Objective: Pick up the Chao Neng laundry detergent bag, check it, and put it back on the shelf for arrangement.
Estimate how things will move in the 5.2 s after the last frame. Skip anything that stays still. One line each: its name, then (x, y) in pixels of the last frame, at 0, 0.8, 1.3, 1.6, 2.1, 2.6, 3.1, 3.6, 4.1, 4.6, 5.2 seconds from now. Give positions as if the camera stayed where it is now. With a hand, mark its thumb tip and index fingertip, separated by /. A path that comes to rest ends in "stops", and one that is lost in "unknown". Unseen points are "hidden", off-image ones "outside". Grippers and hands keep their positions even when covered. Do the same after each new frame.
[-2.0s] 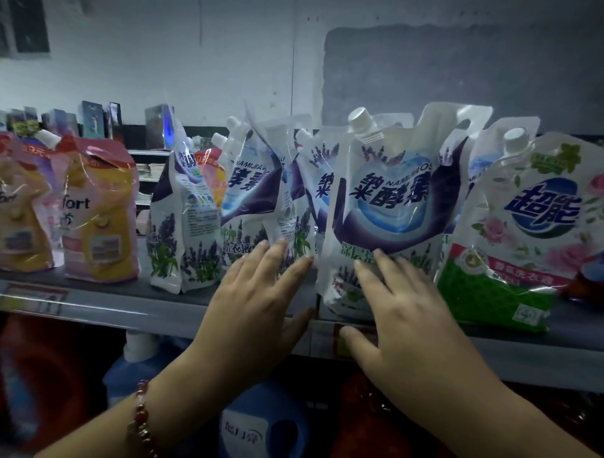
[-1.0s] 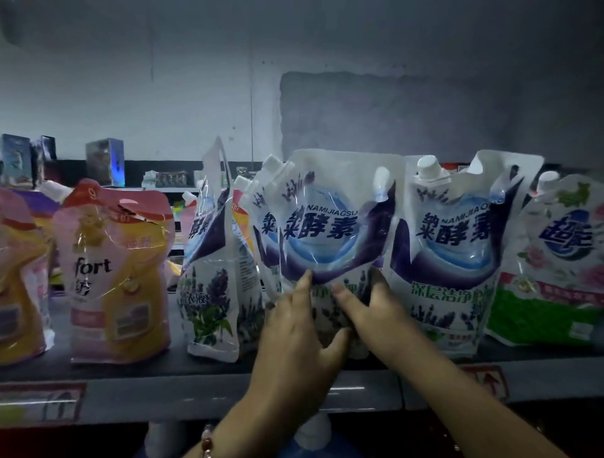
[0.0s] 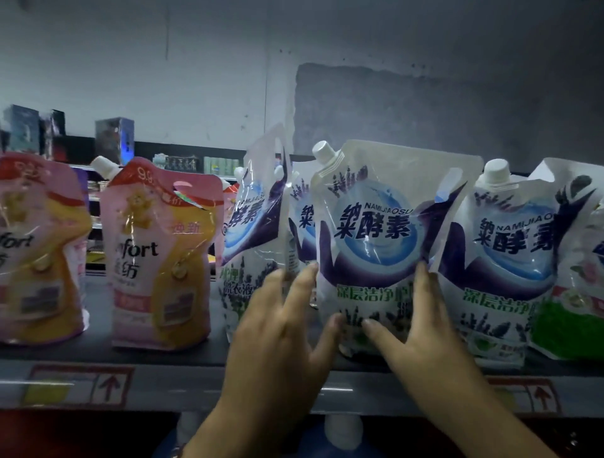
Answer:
white and purple Nami enzyme detergent pouch: (255, 241) (261, 250) (264, 251) (270, 242) (272, 244) (258, 239) (263, 229) (263, 229) hidden hidden hidden
white and green Chao Neng detergent pouch: (576, 297) (576, 297) (576, 297) (576, 297) (576, 297) (576, 297) (576, 297) (576, 297) (576, 297) (603, 274) outside
left hand: (345, 317)/(315, 255) (283, 300)/(226, 248) (281, 313)/(226, 255) (270, 311)/(230, 249) (285, 302)/(215, 224) (288, 316)/(225, 238) (322, 257)/(296, 180) (464, 288)/(446, 214) outside outside outside
right hand: (361, 316)/(422, 253) (254, 187)/(256, 146) (250, 151)/(254, 154) (253, 148)/(262, 141) (260, 146)/(255, 142) (257, 168)/(252, 126) (360, 226)/(348, 146) (503, 343)/(495, 256) outside outside outside

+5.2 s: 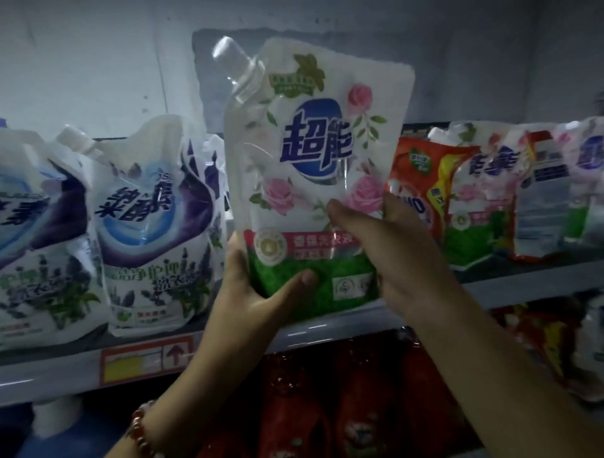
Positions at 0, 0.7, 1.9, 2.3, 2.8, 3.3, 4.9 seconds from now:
white and green Chao Neng detergent pouch: (316, 179) outside hidden outside outside outside (400, 229)
red OMO detergent pouch: (540, 196) (540, 196) (540, 196) (540, 196) (540, 196) (540, 196) (596, 179)
left hand: (320, 277)/(277, 230) outside unknown
right hand: (330, 204)/(327, 187) outside outside outside outside outside (588, 187)/(585, 181)

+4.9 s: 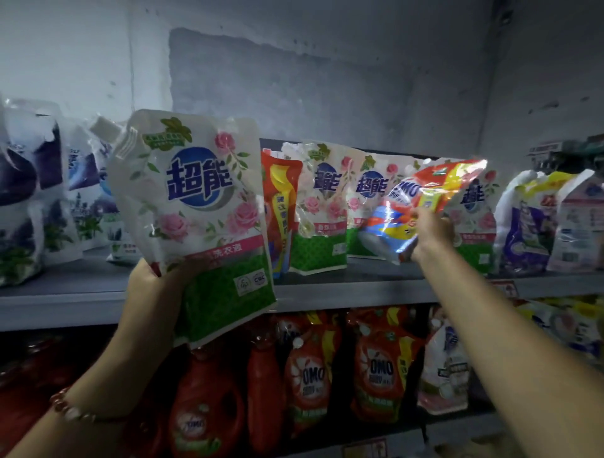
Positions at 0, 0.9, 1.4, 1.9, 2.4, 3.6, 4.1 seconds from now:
white and green Chao Neng detergent pouch: (200, 222) hidden hidden (268, 186) (395, 209) (404, 214) (404, 230)
red OMO detergent pouch: (420, 208) (112, 193) (159, 209) (135, 214) stops
right hand: (409, 212)/(411, 208) (115, 216)/(123, 195) (139, 229)/(153, 218) (295, 192)/(299, 190) (414, 207)/(414, 207) (428, 153)/(429, 156) (345, 170)/(340, 159)

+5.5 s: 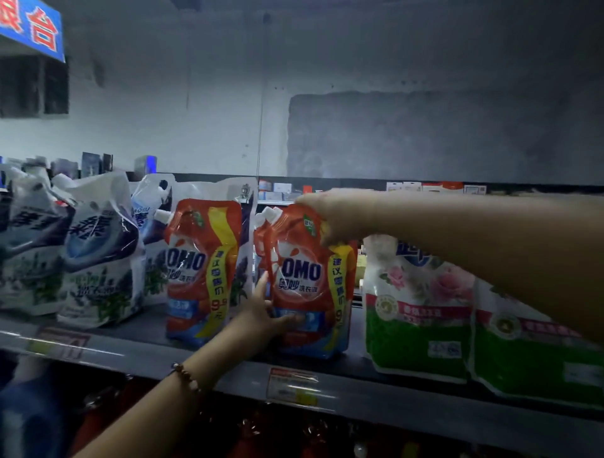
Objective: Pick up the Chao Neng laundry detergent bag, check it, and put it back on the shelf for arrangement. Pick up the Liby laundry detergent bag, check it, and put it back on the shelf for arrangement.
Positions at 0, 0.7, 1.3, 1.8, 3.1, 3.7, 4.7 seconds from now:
red OMO detergent pouch: (310, 281) (293, 282) (278, 279) (278, 279) (278, 279) (278, 279) hidden
left hand: (308, 318)/(282, 272) (277, 321)/(257, 263) (187, 293)/(162, 246) (180, 298)/(186, 279) (156, 281)/(171, 245) (285, 450)/(290, 384) unknown
right hand: (316, 251)/(294, 214) (310, 232)/(308, 223) (181, 229)/(189, 183) (214, 199)/(224, 205) (178, 284)/(195, 225) outside/(356, 446) unknown

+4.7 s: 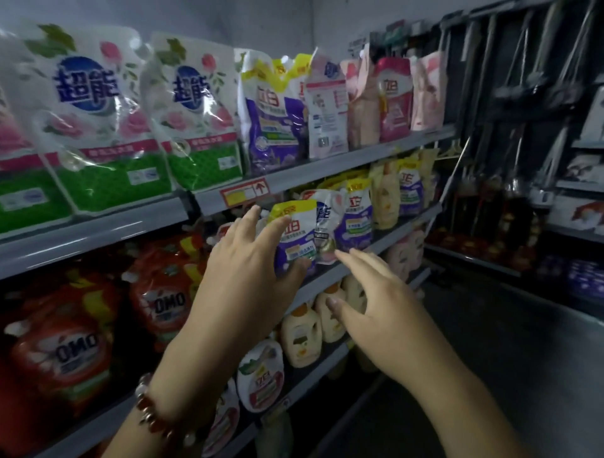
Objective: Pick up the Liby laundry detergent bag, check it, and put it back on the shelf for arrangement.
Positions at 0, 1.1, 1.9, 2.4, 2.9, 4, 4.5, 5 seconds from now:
purple, white and yellow Liby detergent pouch: (272, 115) (272, 115) (272, 226) outside outside outside outside outside
left hand: (310, 254)/(289, 204) (262, 122)/(255, 137) (254, 237)/(254, 236) outside outside outside outside/(296, 453) outside
right hand: (326, 293)/(330, 240) (298, 157)/(297, 148) (299, 242)/(278, 245) outside outside outside outside outside

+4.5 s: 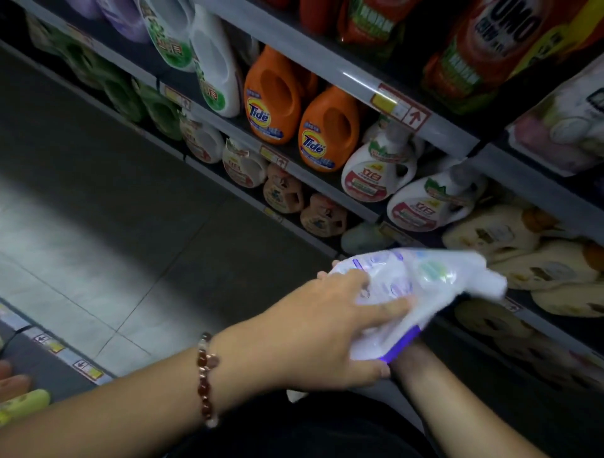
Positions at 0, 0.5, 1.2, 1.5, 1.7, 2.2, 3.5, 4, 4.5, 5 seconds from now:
purple, white and yellow Liby detergent pouch: (401, 297) (368, 285) outside outside hidden hidden hidden hidden hidden hidden
left hand: (388, 366)/(417, 294) (356, 321)/(358, 286) outside outside unknown
right hand: (363, 289)/(352, 276) (367, 300)/(358, 297) outside unknown

